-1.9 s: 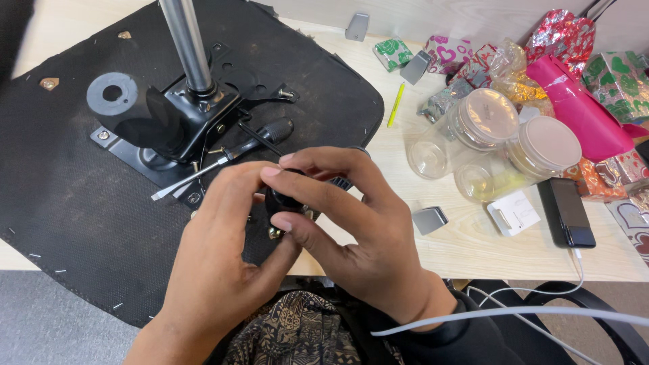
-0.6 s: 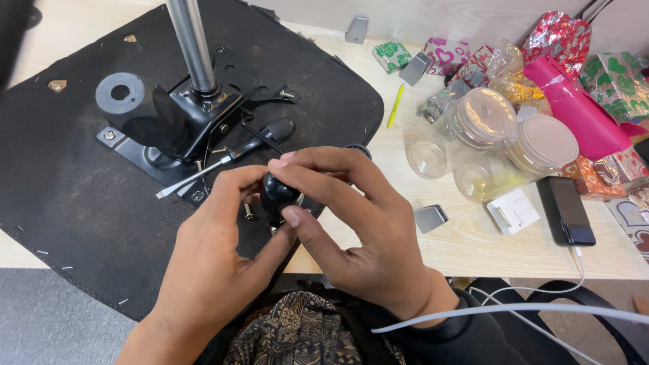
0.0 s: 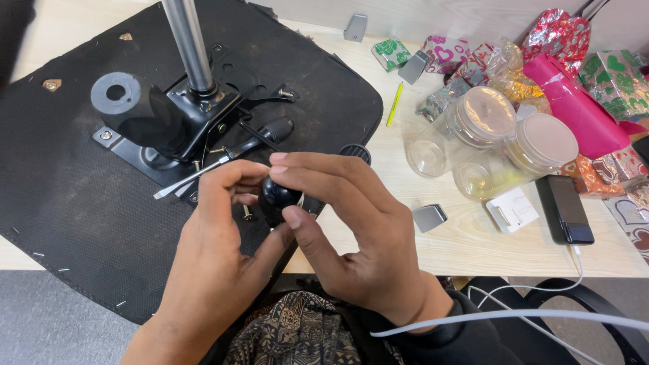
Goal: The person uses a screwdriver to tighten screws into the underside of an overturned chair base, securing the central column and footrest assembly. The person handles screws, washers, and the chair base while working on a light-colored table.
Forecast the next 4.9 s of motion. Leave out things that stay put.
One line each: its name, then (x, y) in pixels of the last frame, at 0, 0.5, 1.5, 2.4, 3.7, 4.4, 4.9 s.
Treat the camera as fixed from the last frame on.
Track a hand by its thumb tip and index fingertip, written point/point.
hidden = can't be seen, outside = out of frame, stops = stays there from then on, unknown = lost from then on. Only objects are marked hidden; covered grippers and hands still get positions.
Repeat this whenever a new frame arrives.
screwdriver with glossy black handle: (281, 195) (280, 205) (282, 201) (275, 200) (275, 210) (278, 221) (282, 206)
left hand: (297, 222)/(257, 166) (292, 232)/(272, 181) (297, 227)/(262, 173) (296, 226)/(265, 170) (295, 232)/(266, 166) (297, 240)/(290, 188) (291, 236)/(273, 187)
right hand: (291, 209)/(282, 171) (287, 231)/(274, 173) (303, 224)/(284, 177) (282, 219)/(276, 181) (292, 234)/(268, 184) (267, 246)/(263, 199) (288, 225)/(270, 184)

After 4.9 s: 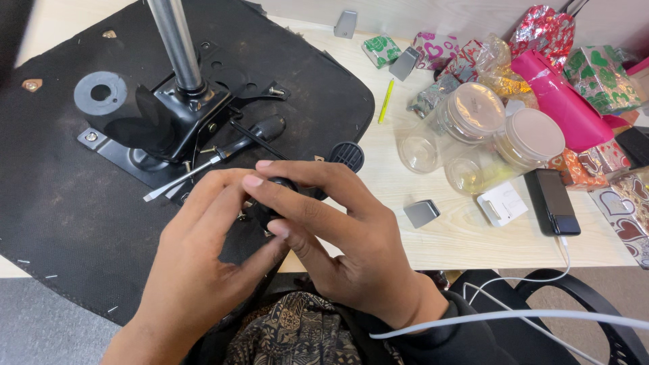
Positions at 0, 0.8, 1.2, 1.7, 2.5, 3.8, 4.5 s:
left hand: (282, 235)/(263, 185) (287, 238)/(261, 181) (288, 235)/(264, 185) (298, 240)/(265, 170) (294, 238)/(263, 171) (286, 237)/(265, 180) (287, 235)/(258, 183)
right hand: (278, 224)/(259, 183) (277, 226)/(258, 183) (283, 231)/(275, 174) (280, 223)/(263, 182) (277, 228)/(264, 188) (276, 226)/(262, 184) (279, 226)/(254, 191)

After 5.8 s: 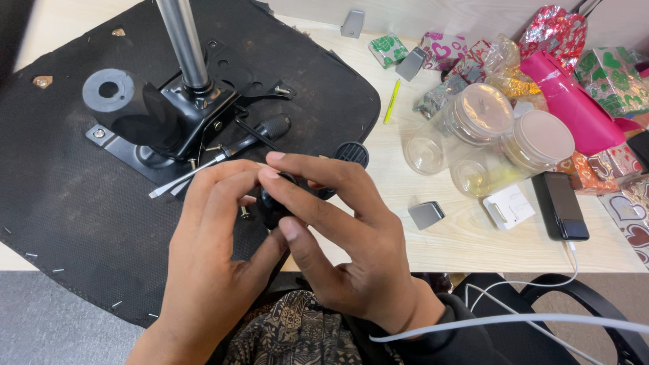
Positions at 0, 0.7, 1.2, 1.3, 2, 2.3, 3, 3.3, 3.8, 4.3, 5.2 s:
screwdriver with glossy black handle: (274, 203) (276, 204) (271, 202) (273, 199) (281, 200) (274, 198) (279, 200) (282, 208) (289, 201) (286, 202) (282, 201)
left hand: (289, 226)/(265, 181) (293, 227)/(257, 178) (292, 221)/(257, 161) (293, 221)/(253, 163) (292, 225)/(273, 172) (292, 226)/(262, 171) (297, 229)/(269, 173) (295, 230)/(282, 176) (297, 228)/(273, 174) (296, 227)/(265, 168) (294, 228)/(268, 168)
right hand: (290, 220)/(271, 179) (278, 229)/(278, 191) (271, 222)/(273, 184) (272, 223)/(276, 183) (287, 224)/(290, 191) (280, 219)/(280, 183) (271, 225)/(285, 182) (265, 233)/(284, 192) (278, 220)/(292, 190) (303, 220)/(299, 194) (286, 213)/(285, 180)

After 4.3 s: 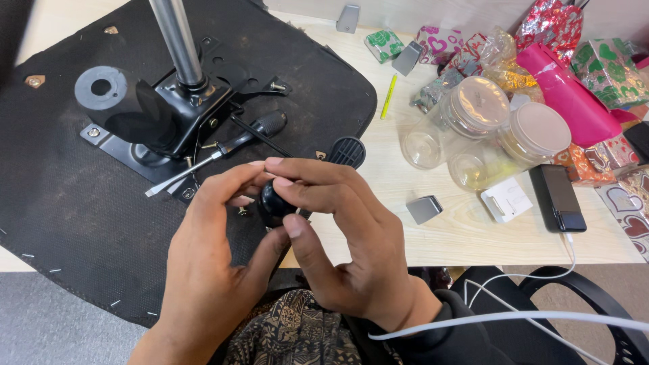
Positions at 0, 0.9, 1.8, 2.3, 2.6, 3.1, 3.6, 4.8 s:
screwdriver with glossy black handle: (277, 201) (273, 200) (274, 204) (266, 201) (273, 196) (270, 183) (285, 184) (285, 180)
left hand: (289, 226)/(256, 167) (287, 227)/(259, 167) (291, 229)/(266, 178) (285, 219)/(241, 168) (286, 221)/(259, 172) (278, 210)/(261, 149) (284, 212)/(280, 154) (290, 216)/(281, 153)
right hand: (294, 220)/(289, 192) (277, 213)/(274, 179) (266, 227)/(267, 190) (260, 224)/(263, 193) (277, 213)/(275, 181) (288, 194)/(273, 166) (281, 206)/(295, 173) (288, 199)/(288, 165)

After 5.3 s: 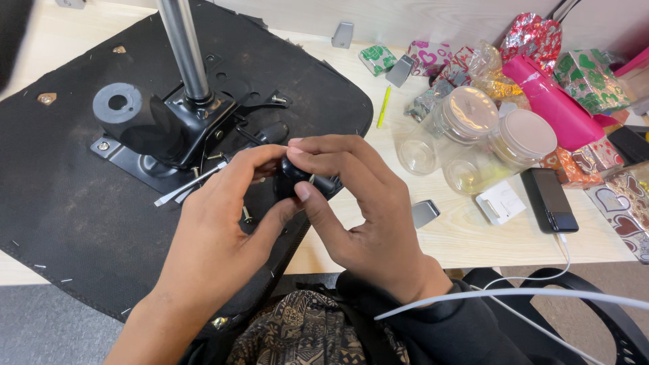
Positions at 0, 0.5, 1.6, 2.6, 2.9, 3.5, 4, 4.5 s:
screwdriver with glossy black handle: (293, 175) (296, 183) (287, 188) (280, 187) (282, 192) (281, 182) (286, 190) (286, 192)
left hand: (293, 205)/(280, 151) (294, 213)/(291, 162) (287, 207)/(270, 163) (289, 211)/(269, 163) (295, 219)/(278, 166) (285, 211)/(270, 156) (305, 226)/(289, 157) (293, 216)/(277, 169)
right hand: (302, 187)/(296, 158) (282, 207)/(309, 173) (304, 196)/(276, 158) (309, 203)/(275, 161) (286, 204)/(277, 169) (303, 195)/(278, 155) (267, 217)/(293, 175) (313, 195)/(269, 164)

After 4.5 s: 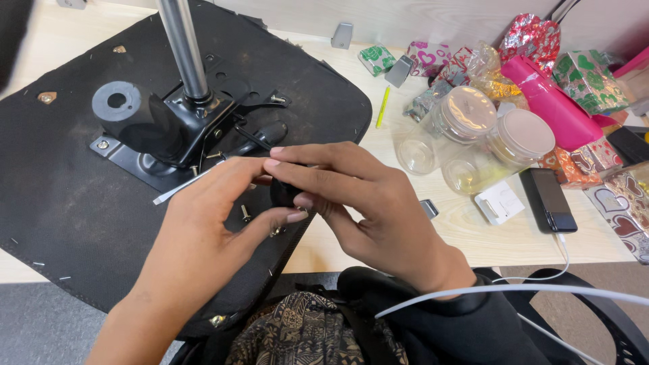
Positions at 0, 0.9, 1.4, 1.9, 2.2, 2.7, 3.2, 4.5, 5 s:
screwdriver with glossy black handle: (285, 192) (276, 176) (281, 171) (267, 189) (263, 191) (266, 192) (293, 179) (292, 175) (298, 166)
left hand: (292, 216)/(276, 168) (275, 199)/(283, 139) (314, 223)/(287, 138) (296, 192)/(294, 172) (298, 188)/(294, 185) (293, 199)/(298, 196) (319, 198)/(314, 200) (315, 196)/(311, 194) (316, 207)/(310, 196)
right hand: (312, 195)/(269, 162) (296, 182)/(272, 156) (299, 172)/(282, 146) (273, 200)/(268, 166) (268, 209)/(264, 171) (269, 204)/(270, 174) (301, 190)/(289, 148) (282, 190)/(287, 146) (292, 173)/(302, 142)

